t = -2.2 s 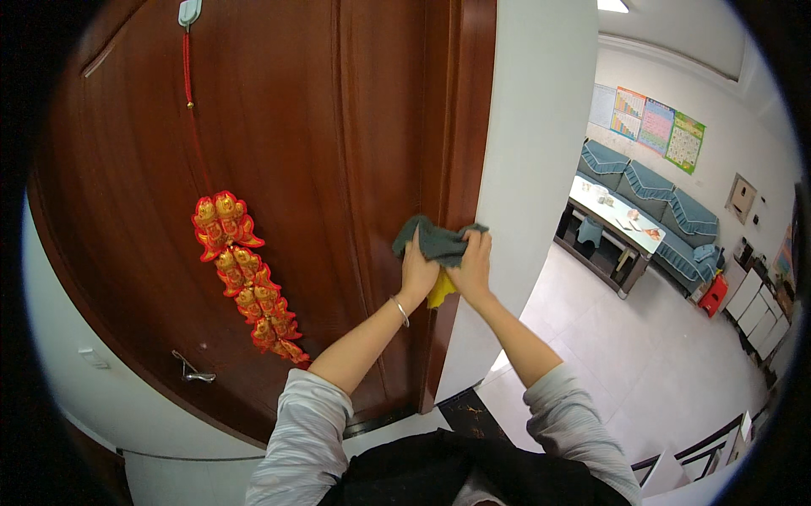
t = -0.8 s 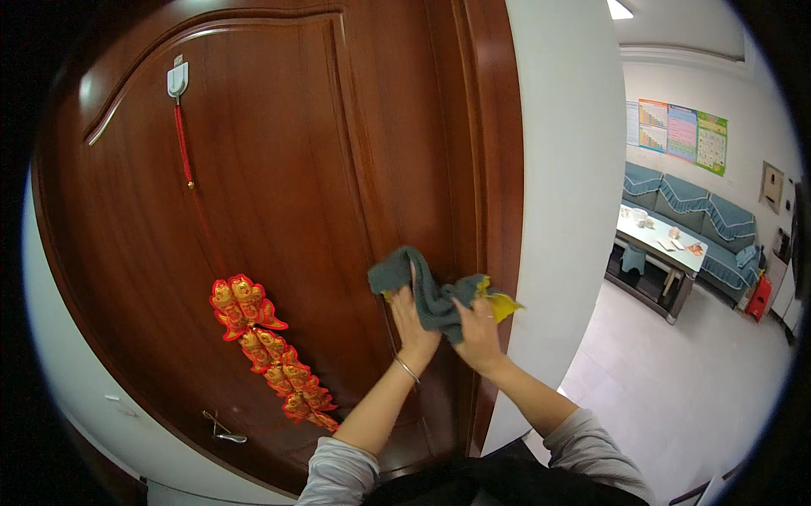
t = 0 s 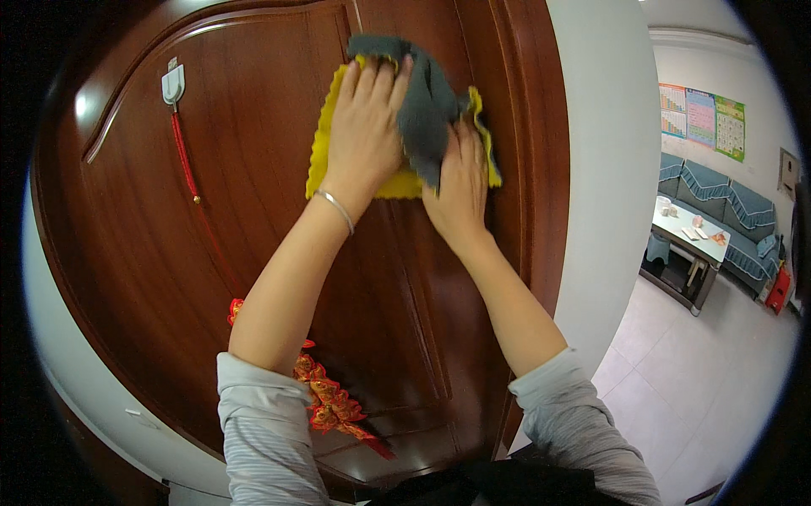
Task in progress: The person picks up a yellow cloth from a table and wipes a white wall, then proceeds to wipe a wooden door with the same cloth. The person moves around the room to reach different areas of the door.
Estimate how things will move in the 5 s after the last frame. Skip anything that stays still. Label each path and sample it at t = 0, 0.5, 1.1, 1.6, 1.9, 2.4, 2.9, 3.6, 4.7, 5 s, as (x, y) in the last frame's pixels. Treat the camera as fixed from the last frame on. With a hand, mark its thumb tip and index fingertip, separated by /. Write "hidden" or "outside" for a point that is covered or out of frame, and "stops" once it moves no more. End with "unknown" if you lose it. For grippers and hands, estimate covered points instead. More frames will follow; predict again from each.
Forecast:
yellow and gray cloth: (408, 123) (418, 181) (389, 97) (399, 146) (382, 38) (404, 154) (395, 122) (368, 213) (299, 178) (308, 174)
left hand: (402, 107)/(407, 58) (408, 181)/(422, 144) (375, 94)/(377, 53) (391, 149)/(391, 104) (370, 11)/outside (406, 165)/(399, 116) (396, 114)/(392, 75) (364, 225)/(368, 184) (298, 174)/(288, 117) (321, 181)/(325, 136)
right hand: (425, 165)/(449, 122) (427, 210)/(456, 164) (402, 120)/(425, 64) (416, 170)/(440, 117) (393, 26)/outside (418, 168)/(436, 122) (406, 133)/(440, 85) (387, 237)/(391, 198) (331, 189)/(318, 135) (363, 182)/(347, 160)

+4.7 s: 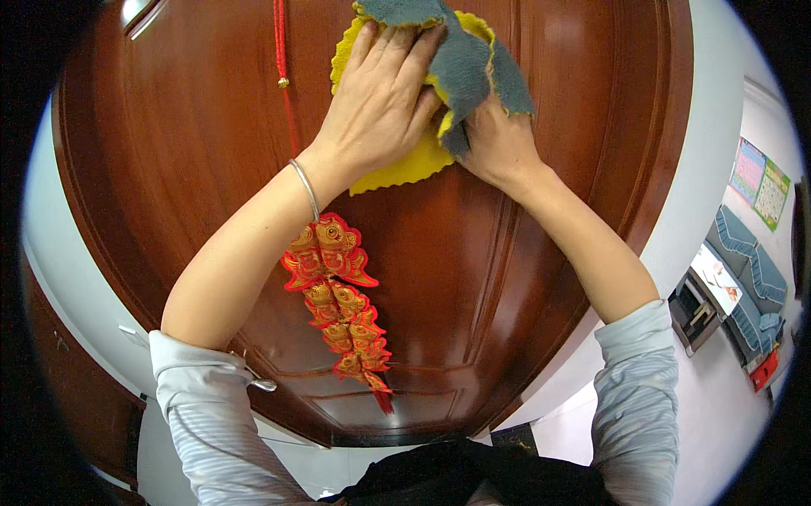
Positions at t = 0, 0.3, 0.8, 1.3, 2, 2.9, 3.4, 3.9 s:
yellow and gray cloth: (428, 91) (438, 91) (438, 92) (440, 101) (437, 94) (430, 104) (440, 89) (434, 72)
left hand: (434, 86)/(452, 19) (448, 103)/(474, 57) (438, 99)/(458, 62) (449, 113)/(483, 64) (443, 100)/(464, 56) (447, 95)/(464, 57) (442, 102)/(474, 52) (440, 86)/(428, 19)
right hand: (448, 116)/(464, 53) (502, 120)/(487, 91) (608, 47)/(568, 15) (545, 134)/(513, 100) (523, 134)/(497, 107) (506, 126)/(484, 99) (413, 157)/(396, 154) (450, 49)/(455, 15)

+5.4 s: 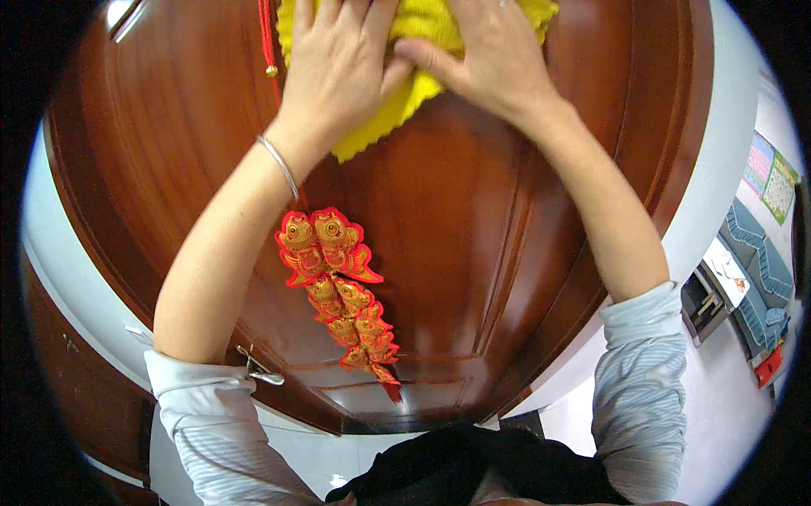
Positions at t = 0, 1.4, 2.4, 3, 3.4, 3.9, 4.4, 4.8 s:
yellow and gray cloth: (403, 48) (455, 152) (454, 254) (483, 201) (472, 288) (496, 224) (472, 336) (527, 263)
left hand: (405, 46)/outside (458, 169)/(457, 99) (457, 266)/(437, 233) (467, 212)/(468, 167) (457, 304)/(459, 291) (474, 234)/(486, 203) (450, 351)/(451, 345) (516, 279)/(518, 268)
right hand: (404, 47)/outside (454, 179)/(478, 122) (462, 270)/(458, 248) (480, 206)/(510, 164) (471, 302)/(488, 275) (492, 235)/(516, 201) (480, 346)/(482, 329) (538, 278)/(547, 261)

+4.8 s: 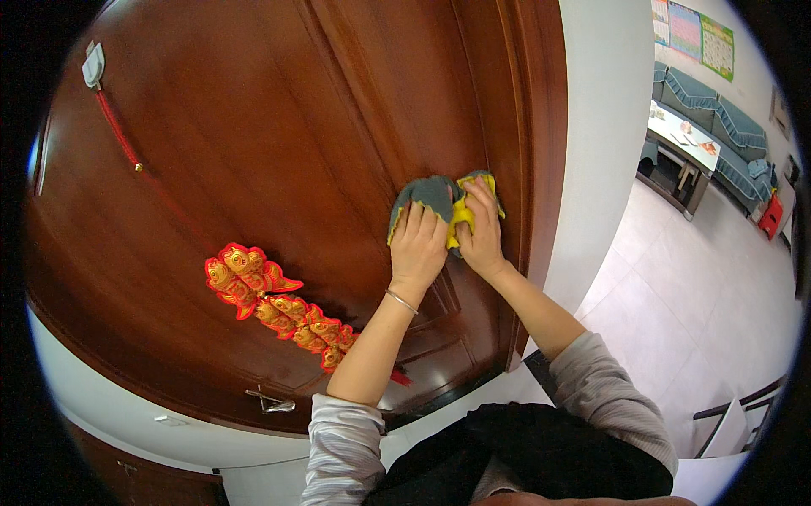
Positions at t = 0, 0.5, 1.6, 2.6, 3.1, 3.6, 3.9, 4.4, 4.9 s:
yellow and gray cloth: (446, 210) (461, 304) (366, 227) (200, 79) (193, 169) (131, 208) (84, 126) (178, 292) (74, 183)
left hand: (441, 230)/(438, 219) (455, 320)/(464, 304) (380, 254)/(338, 237) (193, 80)/(145, 65) (198, 200)/(196, 163) (130, 222)/(100, 195) unknown
right hand: (466, 220)/(464, 200) (470, 314)/(481, 298) (371, 239)/(343, 220) (179, 58)/(160, 22) (246, 133)/(191, 118) (123, 182)/(98, 169) unknown

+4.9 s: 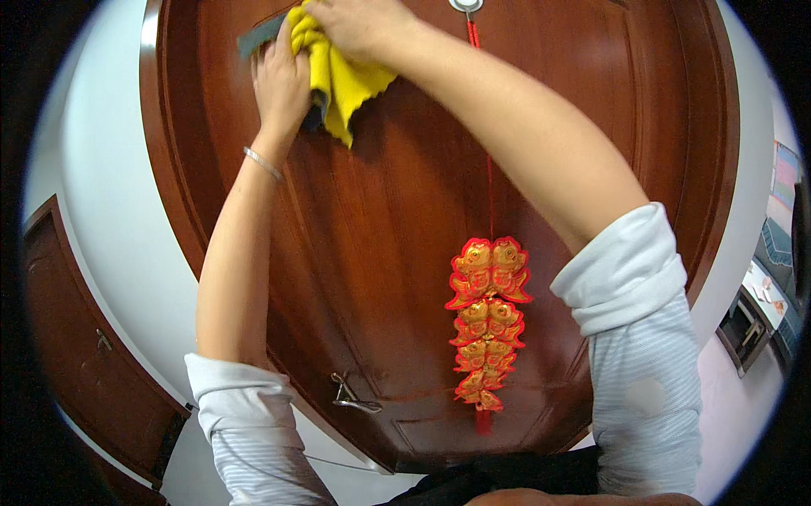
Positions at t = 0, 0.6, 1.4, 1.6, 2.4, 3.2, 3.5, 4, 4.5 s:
yellow and gray cloth: (324, 66) (498, 22) (281, 78) (287, 144) (280, 90) (347, 282) (348, 123) (378, 220) (393, 252)
left hand: (304, 44)/(292, 11) outside (244, 57)/(229, 27) (252, 164)/(228, 126) (253, 72)/(236, 42) (336, 296)/(312, 259) (319, 122)/(310, 64) (359, 237)/(346, 187) (383, 272)/(370, 221)
right hand: (324, 22)/(317, 2) outside (270, 46)/(268, 8) (270, 147)/(256, 114) (276, 61)/(272, 21) (355, 289)/(335, 275) (367, 106)/(348, 71) (386, 233)/(385, 189) (402, 251)/(399, 219)

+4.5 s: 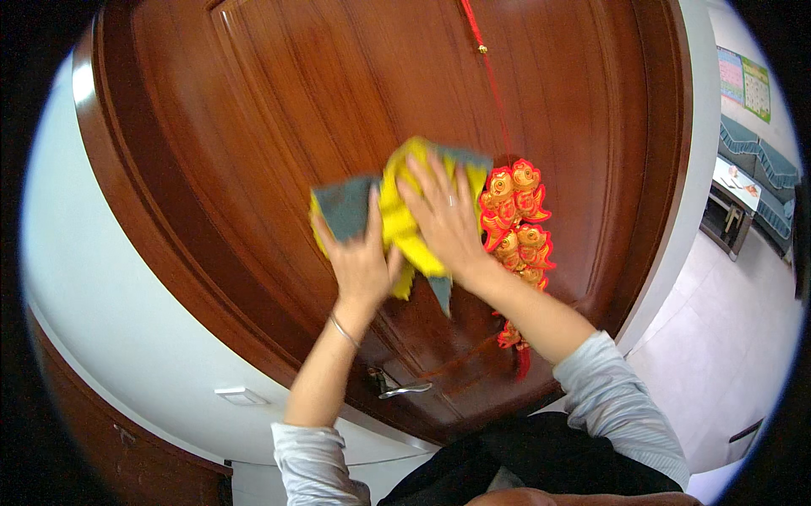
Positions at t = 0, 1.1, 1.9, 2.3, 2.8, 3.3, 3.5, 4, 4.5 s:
yellow and gray cloth: (400, 215) (453, 347) (398, 344) (444, 365) (542, 364) (566, 208) (529, 102) (477, 327) (572, 199)
red and gold fish ornament: (517, 247) (517, 247) (517, 247) (517, 247) (513, 245) (344, 282) (359, 274) (389, 276) (388, 282)
left hand: (394, 241)/(370, 190) (431, 365)/(446, 342) (388, 364)/(376, 340) (433, 384)/(430, 359) (544, 272)/(548, 260) (397, 246)/(403, 224) (397, 222)/(416, 203) (439, 274)/(480, 268) (437, 281)/(476, 278)
right hand: (409, 213)/(397, 180) (464, 353)/(458, 334) (410, 353)/(395, 345) (459, 378)/(450, 368) (560, 365)/(554, 351) (590, 216)/(590, 191) (513, 125)/(524, 87) (487, 333)/(463, 328) (561, 210)/(568, 184)

